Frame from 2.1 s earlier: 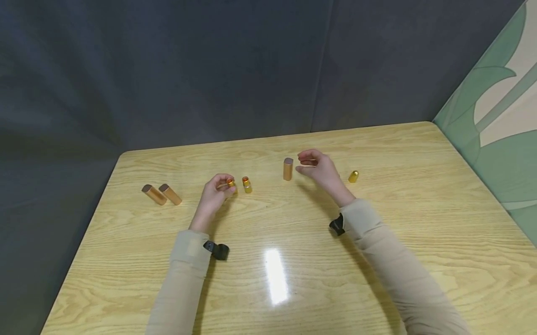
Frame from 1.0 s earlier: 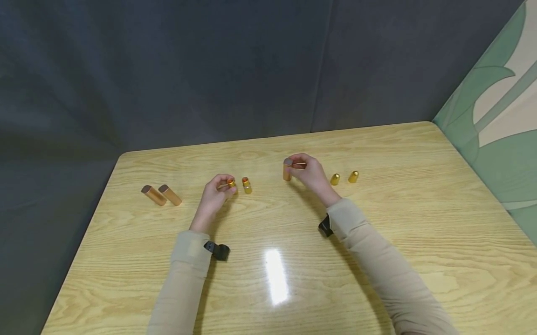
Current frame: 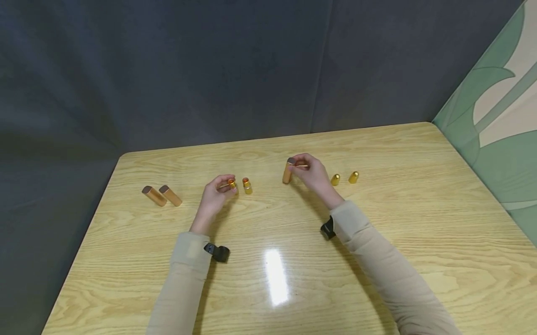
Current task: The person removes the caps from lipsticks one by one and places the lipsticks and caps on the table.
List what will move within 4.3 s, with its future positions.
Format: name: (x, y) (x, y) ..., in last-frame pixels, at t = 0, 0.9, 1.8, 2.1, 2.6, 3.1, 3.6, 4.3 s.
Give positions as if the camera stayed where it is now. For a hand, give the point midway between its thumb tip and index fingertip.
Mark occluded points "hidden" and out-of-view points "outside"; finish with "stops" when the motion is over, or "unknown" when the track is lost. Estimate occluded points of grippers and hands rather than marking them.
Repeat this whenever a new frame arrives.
rose-gold lipstick cap: (290, 164) (292, 162) (284, 167) (282, 168) (281, 170) (281, 170) (282, 171) (286, 170)
rose-gold lipstick body: (287, 177) (285, 177) (277, 185) (277, 186) (276, 189) stops
left hand: (241, 183) (239, 165) (277, 175) (283, 179) (285, 179) stops

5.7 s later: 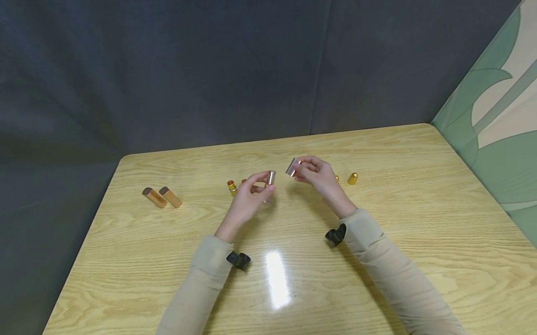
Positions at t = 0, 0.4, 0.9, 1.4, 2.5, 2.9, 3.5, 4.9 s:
rose-gold lipstick cap: (293, 167) (294, 168) (297, 171) (299, 174) (300, 180) stops
rose-gold lipstick body: (269, 184) (258, 182) (240, 177) (221, 177) (217, 186) stops
left hand: (278, 179) (266, 174) (247, 170) (227, 170) (222, 179) stops
right hand: (302, 163) (304, 165) (304, 168) (305, 173) (306, 178) stops

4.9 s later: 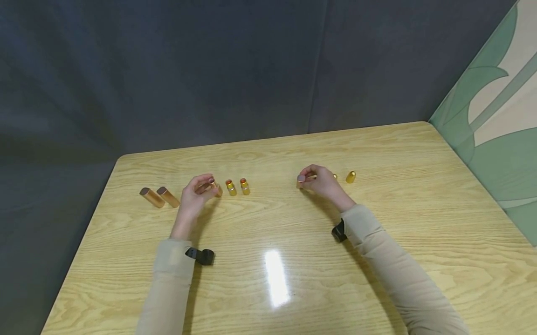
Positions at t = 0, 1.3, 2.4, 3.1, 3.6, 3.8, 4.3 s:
short copper lipstick end piece: (163, 192) (163, 192) (163, 192) (164, 192) (168, 192) (171, 190) (178, 180)
long copper lipstick tube: (171, 199) (171, 199) (171, 199) (173, 200) (177, 198) (181, 196) (194, 187)
left hand: (220, 182) (169, 180) (168, 189) (172, 191) (172, 190) (173, 187) (183, 178)
right hand: (307, 180) (307, 180) (307, 180) (307, 180) (307, 179) (306, 176) (302, 166)

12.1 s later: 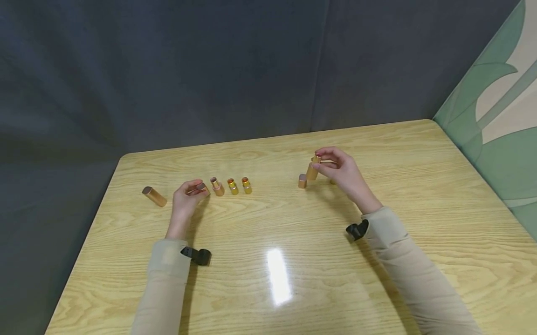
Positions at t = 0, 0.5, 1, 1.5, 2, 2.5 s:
long copper lipstick tube: (313, 168) (315, 167) (322, 165) (333, 163) (346, 162) (361, 161)
left hand: (210, 187) (211, 188) (206, 187) (195, 188) (187, 185) (178, 180)
right hand: (320, 160) (322, 159) (329, 156) (340, 154) (353, 152) (368, 152)

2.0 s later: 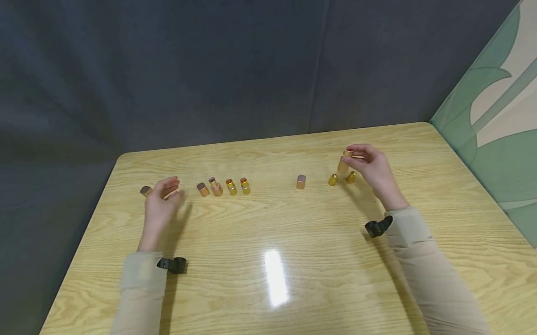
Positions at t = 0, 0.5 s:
long copper lipstick tube: (344, 163) (359, 162)
right hand: (351, 154) (366, 154)

